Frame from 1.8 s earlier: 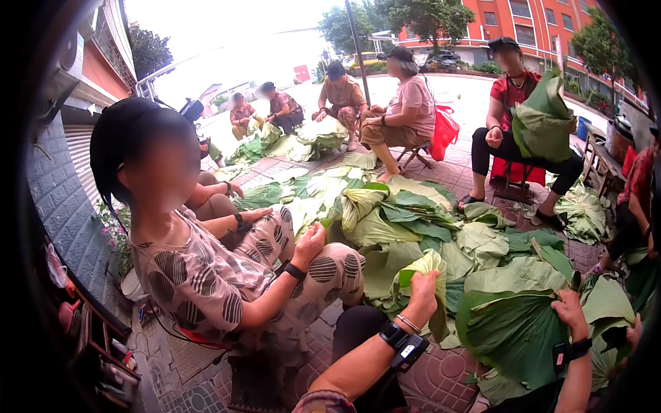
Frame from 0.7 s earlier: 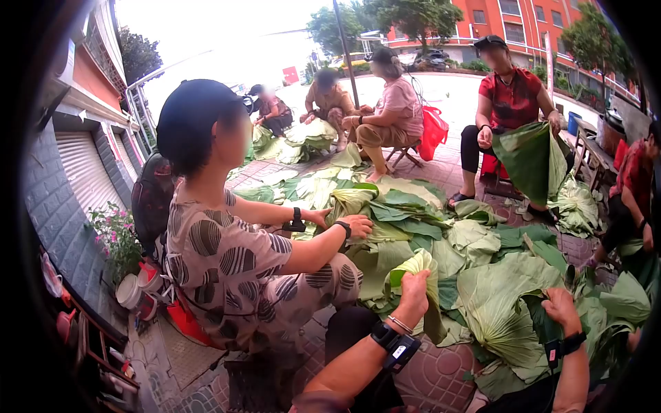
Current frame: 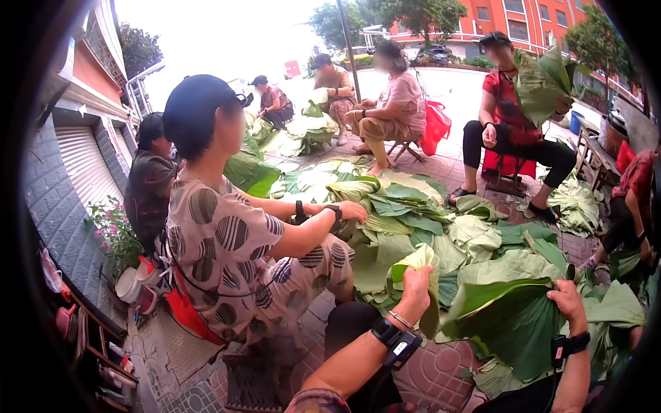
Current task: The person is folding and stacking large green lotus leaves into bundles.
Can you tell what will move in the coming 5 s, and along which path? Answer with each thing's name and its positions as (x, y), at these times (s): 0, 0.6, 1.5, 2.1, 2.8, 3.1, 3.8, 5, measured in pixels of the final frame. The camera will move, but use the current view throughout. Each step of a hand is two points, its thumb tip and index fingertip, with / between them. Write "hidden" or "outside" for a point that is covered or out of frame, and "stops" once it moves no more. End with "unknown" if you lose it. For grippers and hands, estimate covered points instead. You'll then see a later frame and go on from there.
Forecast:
bundle of folded pale lotus leaves: (419, 277) (409, 269) (418, 271) stops
large dark green lotus leaf: (506, 323) (487, 329) (507, 310) (538, 323) (510, 327) (536, 333) stops
right hand: (551, 294)/(546, 288) (562, 285)/(548, 276) (573, 275)/(561, 263) (549, 297)/(555, 293) (546, 301)/(542, 299) (539, 309)/(541, 304) (553, 290)/(553, 290) (543, 306)/(544, 302)

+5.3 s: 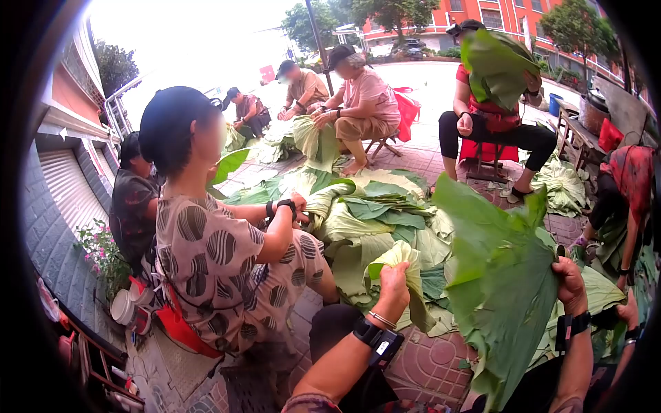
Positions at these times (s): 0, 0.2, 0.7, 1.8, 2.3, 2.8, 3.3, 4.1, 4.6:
large dark green lotus leaf: (501, 284) (500, 308) (500, 323) (485, 296) (527, 317) (487, 322) (524, 310) (540, 273) (505, 301)
right hand: (555, 263)/(543, 254) (546, 271)/(540, 267) (529, 300)/(521, 301) (559, 264)/(547, 256) (531, 289)/(538, 285) (541, 274)/(531, 268) (525, 297)/(530, 292) (548, 266)/(549, 260) (548, 265)/(542, 260)

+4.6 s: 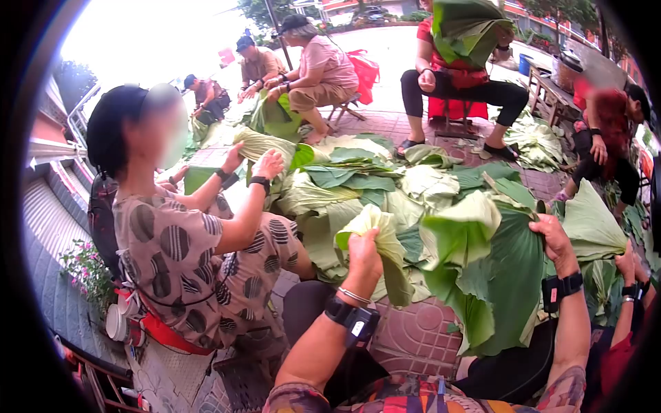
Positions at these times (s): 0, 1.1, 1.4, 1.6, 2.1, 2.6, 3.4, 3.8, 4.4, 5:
bundle of folded pale lotus leaves: (376, 240) (373, 237) (372, 238) (372, 238) (372, 237) (372, 237) (372, 239) (361, 230) (372, 238) (372, 236)
large dark green lotus leaf: (487, 263) (481, 268) (516, 269) (495, 279) (477, 277) (500, 276) (517, 271) (458, 281) (514, 269) (477, 289)
right hand: (531, 223)/(524, 218) (531, 225)/(523, 219) (521, 237)/(529, 235) (513, 253)/(510, 253) (525, 233)/(515, 226) (515, 252)/(509, 250) (527, 232)/(535, 232) (536, 230)/(520, 224) (513, 244)/(523, 238) (515, 246)/(516, 244)

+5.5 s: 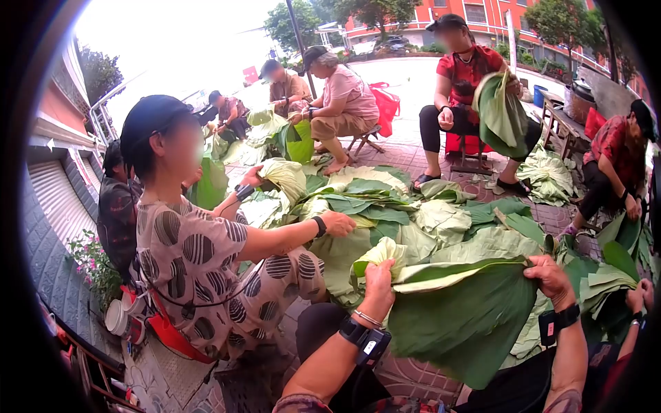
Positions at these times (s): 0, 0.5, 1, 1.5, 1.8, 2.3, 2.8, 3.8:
bundle of folded pale lotus leaves: (380, 260) (385, 268) (387, 266) (381, 260) (388, 268) (389, 265) (394, 267) (441, 315)
large dark green lotus leaf: (467, 313) (506, 311) (487, 316) (481, 305) (495, 314) (492, 293) (513, 291) (466, 331)
left hand: (394, 256)/(391, 249) (389, 256)/(387, 249) (393, 256)/(392, 247) (393, 256)/(392, 249) (394, 256)/(392, 247) (391, 256)/(387, 246) (393, 257)/(391, 247) (436, 279)/(458, 285)
right hand: (527, 271)/(516, 265) (513, 285)/(514, 286) (524, 269)/(518, 266) (551, 264)/(534, 254) (525, 267)/(517, 262) (540, 258)/(525, 250) (527, 264)/(531, 266) (462, 307)/(467, 298)

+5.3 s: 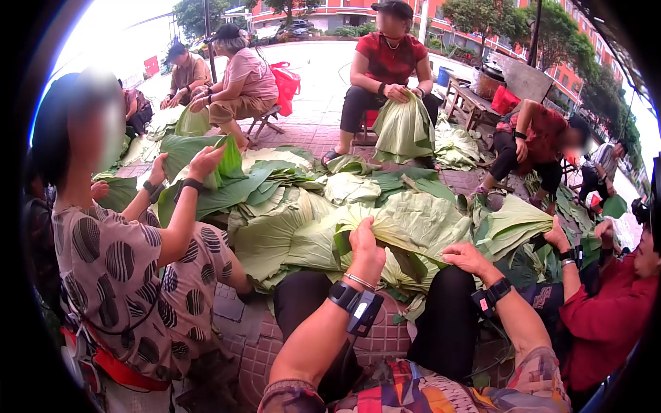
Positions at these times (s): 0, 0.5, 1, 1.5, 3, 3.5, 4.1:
bundle of folded pale lotus leaves: (370, 229) (359, 231) (364, 239) (385, 220) (352, 233) (369, 231) (349, 239)
pale veined lotus leaf: (429, 212) (429, 212) (429, 212) (429, 212) (372, 231) (386, 225) hidden
left hand: (370, 213)/(374, 213) (337, 208)/(347, 204) (329, 216)/(337, 213) (356, 198)/(360, 195) (347, 215)/(363, 218) (355, 230)/(356, 226) (326, 224)/(328, 222)
right hand: (444, 255)/(443, 251) (435, 258)/(424, 270) (412, 304)/(412, 311) (411, 289)/(415, 274) (385, 249)/(375, 234) (387, 253)/(383, 234) (406, 290)/(405, 268)

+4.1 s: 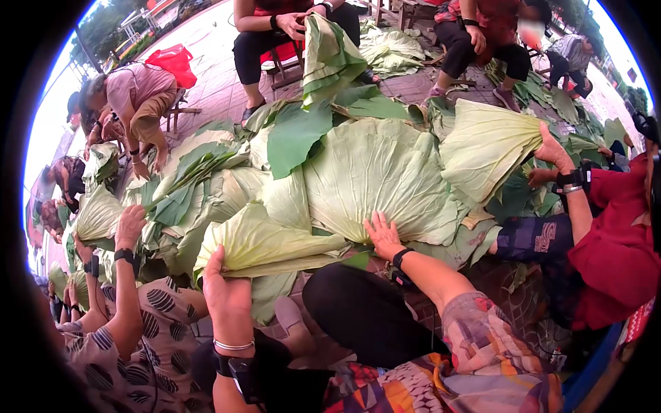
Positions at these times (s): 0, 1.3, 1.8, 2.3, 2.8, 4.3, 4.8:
bundle of folded pale lotus leaves: (258, 245) (211, 264) (257, 240) (268, 245) (263, 247) (253, 248) (253, 247)
pale veined lotus leaf: (377, 181) (232, 243) (260, 232) hidden hidden hidden hidden
pale veined lotus leaf: hidden (370, 173) (370, 173) (370, 173) (373, 166) (243, 250) (250, 235)
left hand: (219, 244)/(225, 235) (206, 228)/(227, 217) (225, 243)/(228, 234) (203, 254)/(217, 240) (220, 256)/(226, 245) (228, 242)/(232, 234) (209, 250)/(216, 242)
right hand: (376, 244)/(366, 220) (252, 273)/(246, 222) (332, 193)/(337, 168) unknown

